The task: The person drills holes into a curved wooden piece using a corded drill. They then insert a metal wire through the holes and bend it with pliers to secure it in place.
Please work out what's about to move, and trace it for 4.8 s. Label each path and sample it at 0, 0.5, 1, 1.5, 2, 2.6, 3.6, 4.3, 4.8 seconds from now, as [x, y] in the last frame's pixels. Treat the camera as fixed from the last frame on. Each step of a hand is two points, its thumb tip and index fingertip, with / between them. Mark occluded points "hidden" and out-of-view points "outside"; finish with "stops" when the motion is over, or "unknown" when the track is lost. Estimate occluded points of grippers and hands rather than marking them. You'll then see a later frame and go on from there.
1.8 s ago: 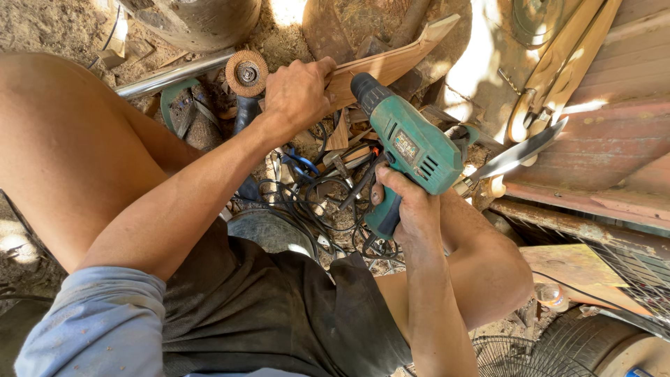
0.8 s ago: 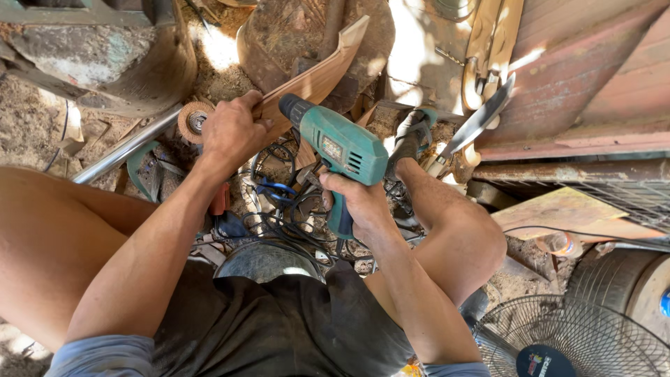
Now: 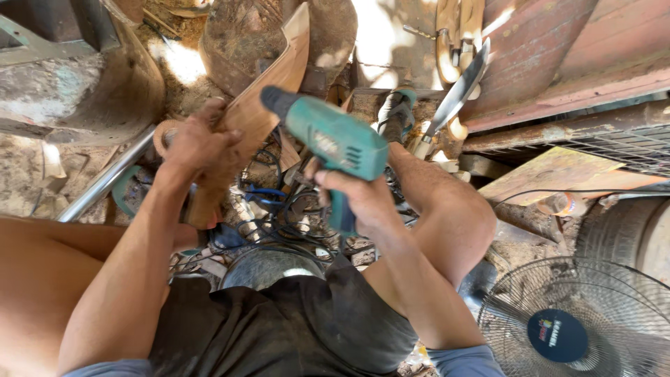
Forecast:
green corded drill: [332, 143] [420, 115] [370, 132] [334, 136] [330, 135] [324, 130] [323, 128] stops
curved wooden piece: [249, 117] [261, 95] [243, 150] [243, 146] [238, 151] stops
left hand: [247, 132]/[241, 107] [237, 121]/[247, 94] [254, 123]/[241, 110] [252, 135]/[239, 121] [254, 135]/[240, 121] [252, 135]/[240, 121] [252, 135]/[241, 125] stops
right hand: [322, 179]/[318, 154] [396, 138]/[394, 120] [353, 163]/[352, 140] [325, 166]/[322, 147] [320, 164]/[318, 151] [313, 159]/[316, 149] [312, 157]/[313, 147] stops

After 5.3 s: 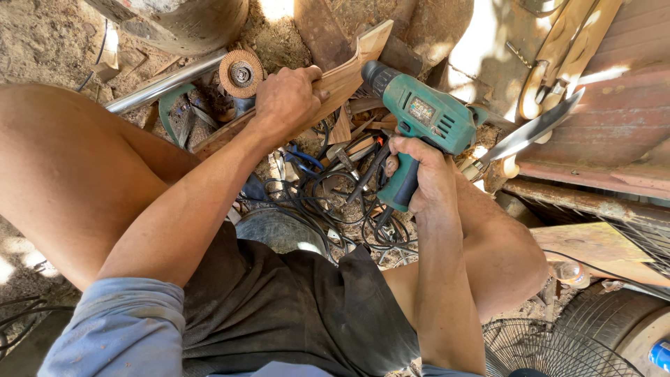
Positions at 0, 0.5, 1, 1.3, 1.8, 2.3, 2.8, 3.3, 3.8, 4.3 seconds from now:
green corded drill: [421, 115] [464, 121] [451, 113] [449, 111] [448, 106] [448, 103] [445, 100] stops
curved wooden piece: [307, 105] [307, 120] [308, 110] stops
right hand: [397, 142]/[399, 130] [438, 146]/[435, 130] [427, 137]/[427, 124] [426, 134]/[424, 120] [426, 131]/[425, 119] [424, 126]/[426, 117] [418, 125]/[421, 113] stops

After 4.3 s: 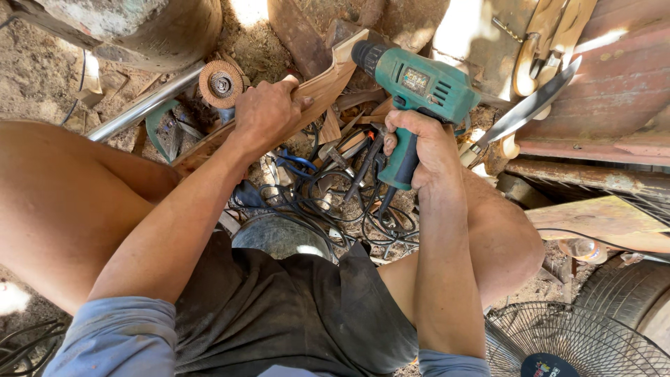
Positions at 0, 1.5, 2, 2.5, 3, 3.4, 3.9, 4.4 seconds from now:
green corded drill: [417, 89] [452, 117] [417, 112] [411, 108] [406, 100] [401, 97] [399, 94] [395, 94]
curved wooden piece: [288, 115] [294, 148] [295, 144] stops
left hand: [311, 100]/[298, 95] [315, 127]/[307, 119] [311, 125]/[300, 122] [311, 125]/[302, 120] [310, 124]/[298, 125] stops
right hand: [394, 115]/[396, 108] [430, 144]/[428, 126] [401, 141]/[401, 127] [398, 136]/[397, 125] [386, 127]/[393, 118] [384, 122]/[387, 120] [382, 119]/[387, 113] [379, 119]/[386, 113]

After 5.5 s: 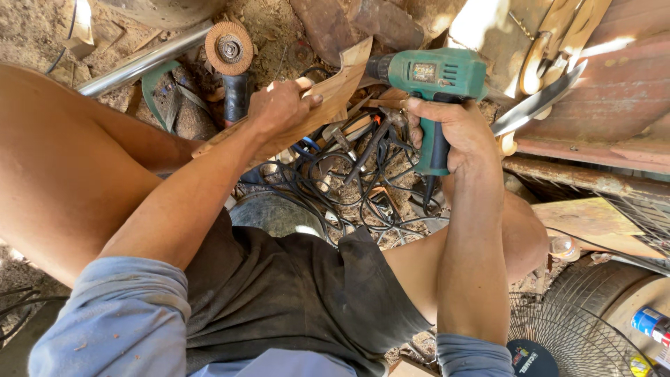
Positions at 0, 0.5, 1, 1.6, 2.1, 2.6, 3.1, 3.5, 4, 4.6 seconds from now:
green corded drill: [431, 80] [432, 118] [423, 116] [425, 114] [424, 113] [415, 113] [412, 113] [406, 112] stops
right hand: [410, 103]/[413, 101] [415, 146]/[412, 134] [405, 142]/[405, 130] [408, 139]/[408, 132] [407, 137]/[409, 131] [397, 138]/[401, 129] [393, 136]/[396, 130] [388, 136]/[389, 131] [387, 136]/[388, 131] [391, 141]/[393, 131]

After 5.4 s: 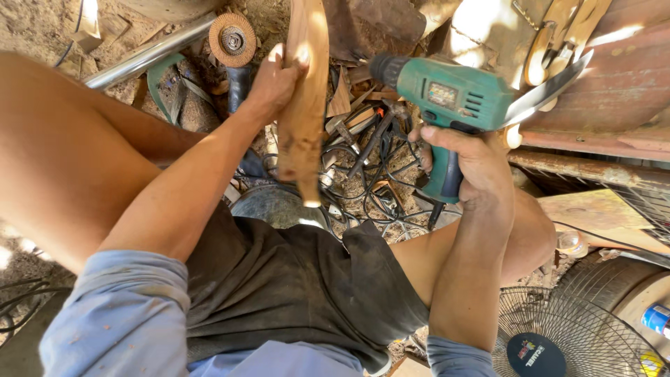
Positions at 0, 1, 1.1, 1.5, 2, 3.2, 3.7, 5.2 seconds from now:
green corded drill: [445, 102] [450, 101] [452, 95] [450, 90] [445, 95] [436, 89] [434, 90] [430, 90]
curved wooden piece: [306, 92] [349, 91] [353, 82] [348, 102] stops
left hand: [304, 67]/[296, 66] [353, 62]/[334, 48] [351, 60]/[336, 42] [354, 77]/[338, 59] [353, 74]/[340, 61] [350, 74]/[340, 61] [352, 75]/[338, 60] [352, 75]/[342, 69]
right hand: [426, 131]/[429, 109] [429, 124]/[434, 110] [431, 122]/[432, 113] [431, 118]/[431, 109] [427, 121]/[425, 118] [414, 114]/[420, 109] [412, 113]/[417, 109] [410, 115]/[414, 111]

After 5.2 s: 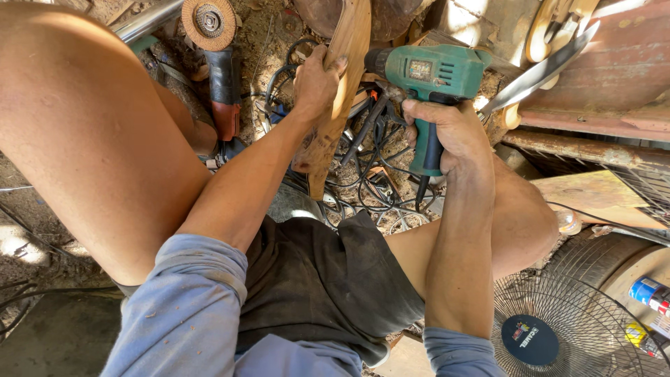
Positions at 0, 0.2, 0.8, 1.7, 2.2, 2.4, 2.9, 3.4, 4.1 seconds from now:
green corded drill: [429, 78] [431, 78] [451, 83] [444, 87] [436, 74] [434, 71] [425, 61] [419, 61] [414, 58]
curved wooden piece: [340, 86] [340, 85] [340, 86] [329, 53] [335, 48] stops
left hand: [345, 61]/[334, 54] [345, 60]/[333, 53] [346, 60]/[331, 53] [328, 26]/[318, 16] [339, 25]/[312, 7] [338, 25]/[317, 12] stops
right hand: [407, 105]/[412, 100] [409, 106]/[413, 102] [430, 108]/[433, 96] [422, 115]/[421, 107] [417, 102]/[416, 97] [414, 99]/[412, 94] [403, 90]/[411, 79] [398, 90]/[407, 80] [391, 85]/[399, 77]

